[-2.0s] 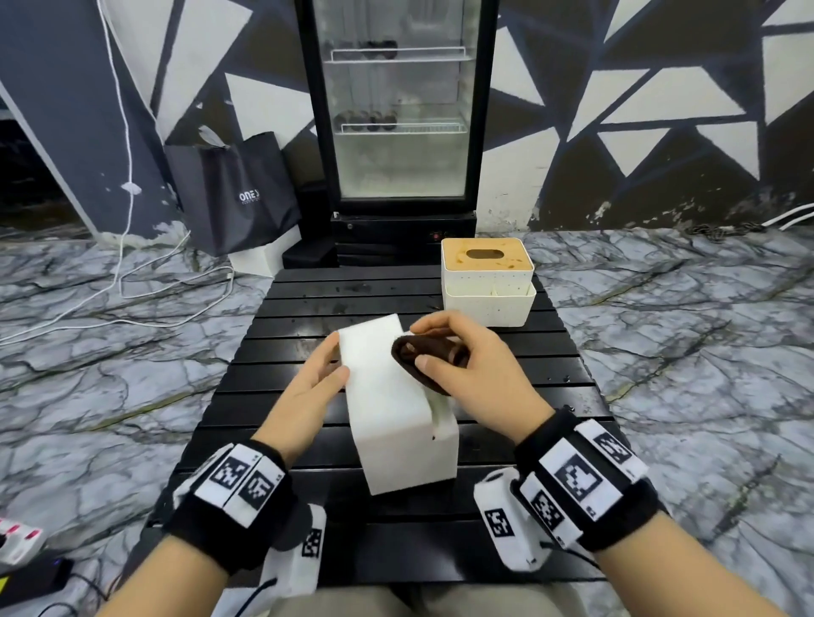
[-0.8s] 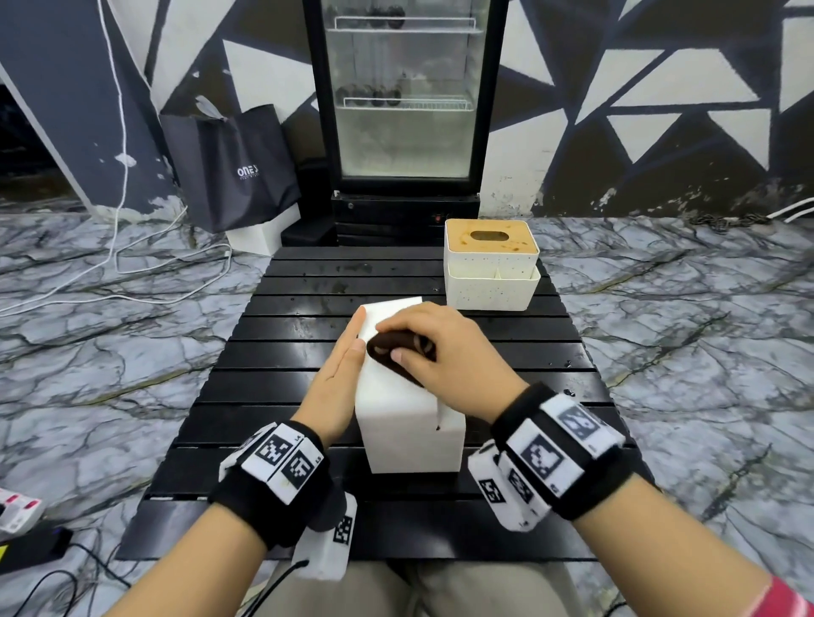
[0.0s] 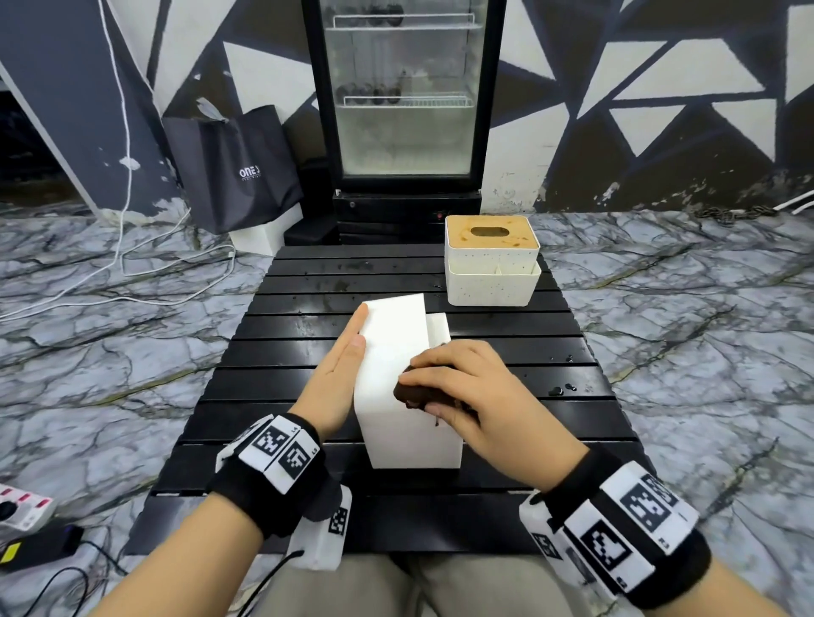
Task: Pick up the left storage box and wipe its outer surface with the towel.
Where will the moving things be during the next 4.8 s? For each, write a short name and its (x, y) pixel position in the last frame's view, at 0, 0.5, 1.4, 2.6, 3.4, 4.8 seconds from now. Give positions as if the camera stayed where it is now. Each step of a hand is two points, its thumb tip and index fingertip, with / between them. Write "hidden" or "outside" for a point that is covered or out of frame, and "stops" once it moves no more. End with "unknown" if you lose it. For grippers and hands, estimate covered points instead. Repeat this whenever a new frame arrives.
white storage box with wooden lid: (407, 384) (414, 383) (409, 371) stops
dark brown towel: (424, 396) (461, 342) (444, 338) (445, 326) (467, 370) (439, 389)
left hand: (361, 334)/(367, 303) (447, 362)/(383, 288) (434, 348)/(414, 300) (433, 349)/(416, 301) (425, 324)/(366, 281) (423, 339)/(401, 309)
right hand: (424, 400)/(400, 375) (453, 349)/(450, 319) (436, 345)/(426, 313) (441, 334)/(426, 304) (473, 383)/(463, 351) (428, 402)/(423, 352)

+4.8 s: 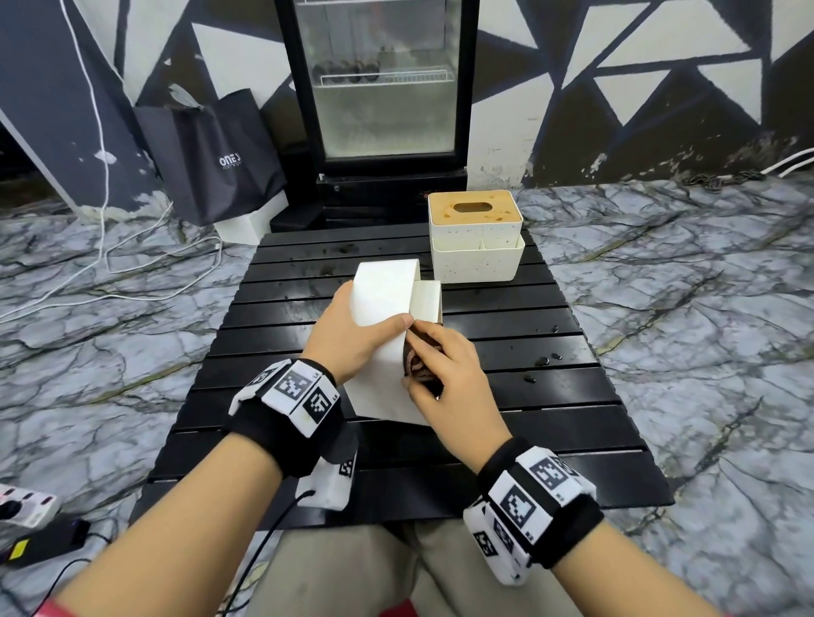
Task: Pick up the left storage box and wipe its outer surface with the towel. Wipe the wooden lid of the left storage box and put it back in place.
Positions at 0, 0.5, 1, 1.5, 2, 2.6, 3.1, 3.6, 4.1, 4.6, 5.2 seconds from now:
white storage box with wooden lid: (392, 346) (392, 346) (393, 346) (393, 345) (395, 344) (398, 343) (398, 343) (389, 343) (382, 348) (367, 361) (371, 362)
dark brown towel: (424, 363) (422, 360) (427, 345) (427, 350) (425, 353) (476, 347) (492, 390) hidden hidden hidden hidden
left hand: (406, 315)/(383, 287) (413, 315)/(381, 283) (416, 316)/(391, 289) (407, 315)/(382, 285) (413, 315)/(386, 286) (411, 312)/(372, 280) (414, 311)/(377, 280) (363, 288)/(373, 275) (339, 305)/(317, 321) (336, 380)/(309, 293) (337, 411)/(317, 356)
right hand: (413, 376)/(406, 328) (409, 375)/(402, 327) (410, 359)/(399, 322) (410, 363)/(399, 329) (416, 360)/(398, 332) (483, 355)/(464, 327) (496, 411)/(480, 371) (392, 366)/(377, 328) (412, 328)/(415, 298) (408, 378)/(428, 293) (427, 406)/(429, 345)

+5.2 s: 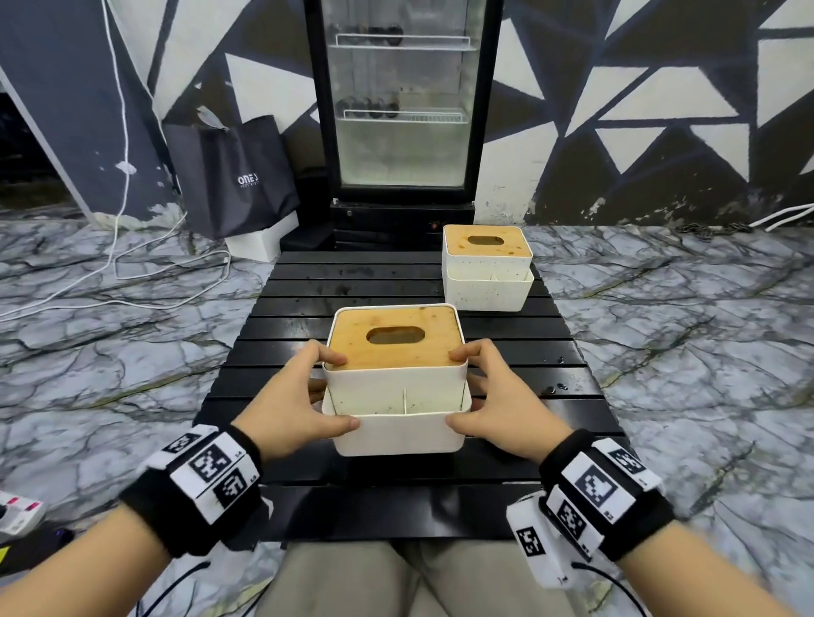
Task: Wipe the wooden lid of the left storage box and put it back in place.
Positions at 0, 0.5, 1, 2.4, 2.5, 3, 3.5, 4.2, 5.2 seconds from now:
white storage box with wooden lid: (396, 379) (404, 392) (406, 392) (404, 397) (404, 398) (404, 398) (404, 399) (405, 392) (394, 387)
dark brown towel: hidden (533, 415) (501, 409) (439, 348) (438, 352) (437, 360) (438, 352) (450, 363) (416, 383)
left hand: (359, 424)/(344, 371) (373, 446)/(359, 388) (385, 360)/(355, 327) (377, 351)/(362, 339) (376, 350)/(362, 337) (376, 350)/(362, 335) (379, 352)/(365, 334) (395, 384)/(386, 341) (389, 358)/(362, 318)
right hand: (447, 424)/(451, 366) (449, 442)/(454, 393) (491, 427)/(480, 382) (437, 356)/(421, 339) (434, 366)/(419, 346) (436, 370)/(417, 350) (436, 360)/(420, 343) (448, 367)/(434, 347) (417, 388)/(397, 371)

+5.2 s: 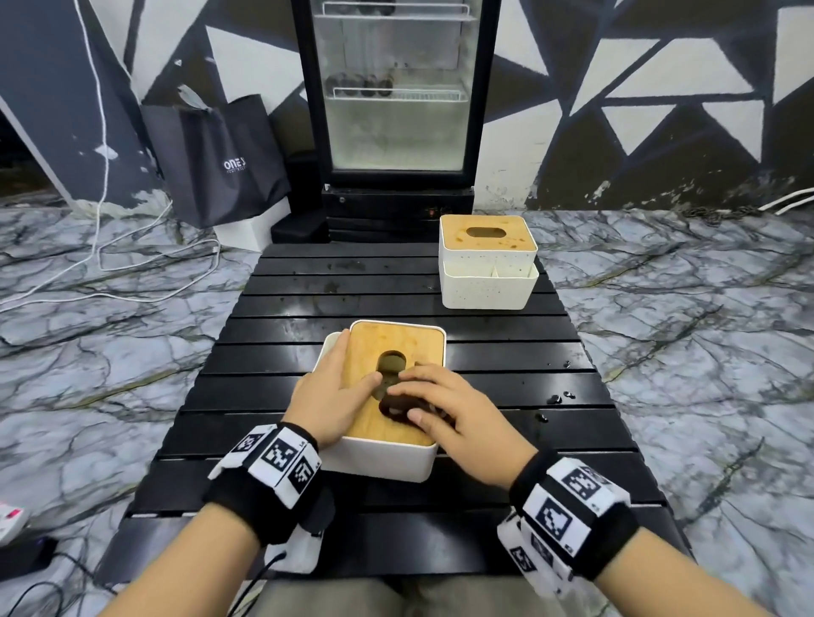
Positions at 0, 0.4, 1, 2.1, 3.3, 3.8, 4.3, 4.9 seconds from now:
white storage box with wooden lid: (384, 402) (383, 400) (386, 400) (386, 394) (394, 391) (396, 391) (397, 392) (392, 410)
dark brown towel: (407, 406) (411, 364) (419, 356) (445, 415) (423, 398) (430, 368) (431, 353) (444, 381)
left hand: (379, 370)/(349, 323) (377, 367)/(346, 322) (381, 369)/(352, 322) (373, 377)/(327, 320) (369, 352)/(342, 310) (371, 353)/(343, 311) (374, 354)/(351, 312) (448, 463)/(405, 360)
right hand: (409, 409)/(387, 389) (414, 371)/(395, 350) (418, 360)/(399, 342) (437, 410)/(411, 385) (428, 408)/(401, 386) (428, 379)/(409, 356) (434, 359)/(415, 337) (441, 383)/(426, 356)

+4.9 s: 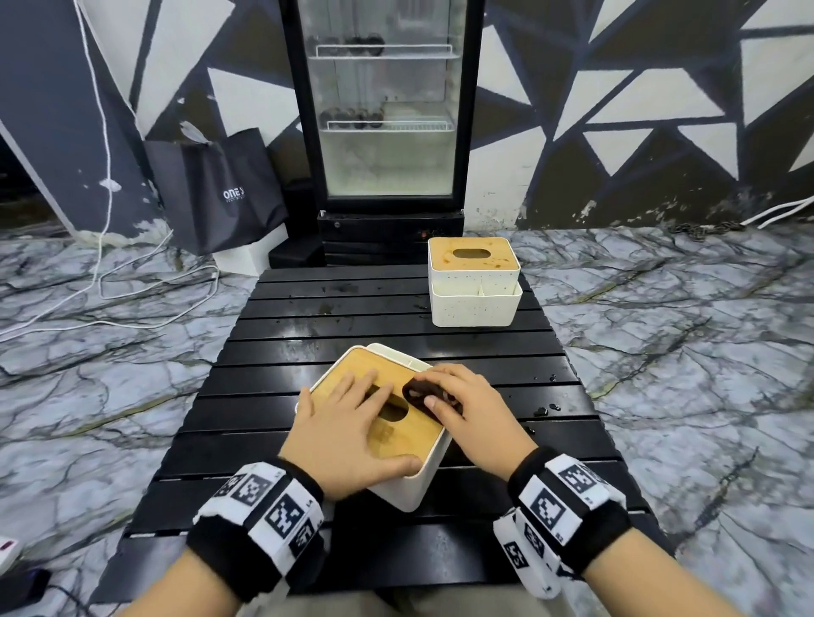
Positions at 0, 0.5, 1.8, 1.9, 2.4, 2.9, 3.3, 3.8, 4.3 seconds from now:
white storage box with wooden lid: (380, 424) (384, 412) (375, 402) (376, 404) (353, 417) (320, 350) (309, 299) (303, 285) (301, 289)
dark brown towel: (429, 394) (416, 432) (481, 441) (501, 438) stops
left hand: (432, 471)/(394, 376) (351, 460)/(354, 379) (411, 424)/(402, 374) (406, 428)/(402, 376) (348, 494)/(330, 433) (283, 397)/(280, 352) (276, 325)/(275, 291) (271, 308)/(272, 276) (268, 309)/(269, 275)
right hand: (427, 396)/(413, 372) (413, 431)/(394, 408) (474, 452)/(467, 413) (469, 441)/(463, 395) (415, 437)/(391, 379) (358, 375)/(351, 335) (339, 317)/(336, 284) (329, 301)/(330, 269) (327, 304)/(327, 273)

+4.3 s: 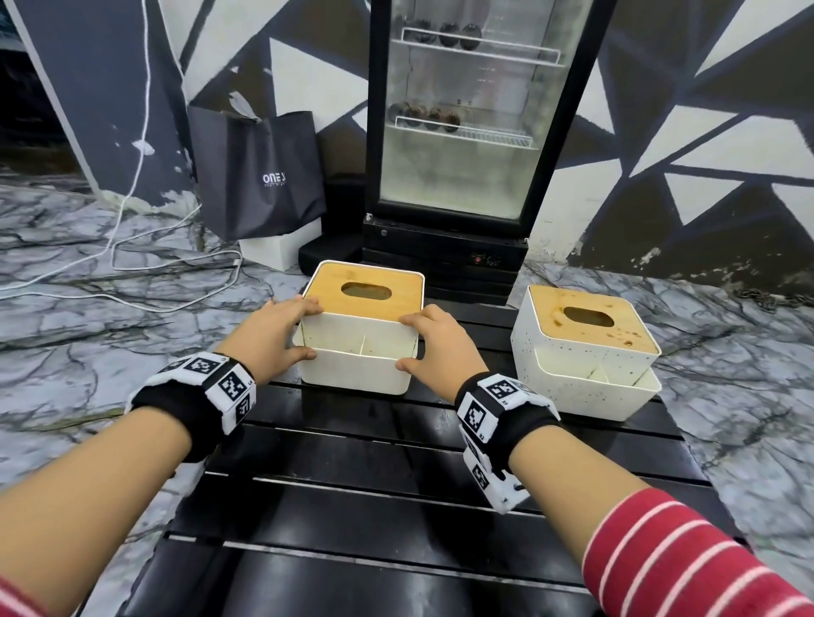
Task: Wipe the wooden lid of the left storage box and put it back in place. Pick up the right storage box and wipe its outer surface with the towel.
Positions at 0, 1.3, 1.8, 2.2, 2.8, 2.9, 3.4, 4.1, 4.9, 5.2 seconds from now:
speckled white storage box with wooden lid: (586, 351) (582, 353) (574, 364) (546, 421) (497, 565) (496, 594) outside (487, 581) (565, 573) (540, 552)
left hand: (315, 353)/(322, 304) (566, 377)/(572, 318) (556, 391)/(566, 338) (514, 471)/(528, 404) outside/(459, 571) outside/(456, 608) outside outside/(605, 520) outside/(590, 449) outside/(564, 440)
right hand: (396, 359)/(400, 315) (625, 395)/(620, 342) (623, 406)/(619, 353) (611, 486)/(596, 411) outside/(566, 575) outside/(570, 612) outside/(706, 584) outside/(585, 606) outside/(740, 596) outside/(692, 599)

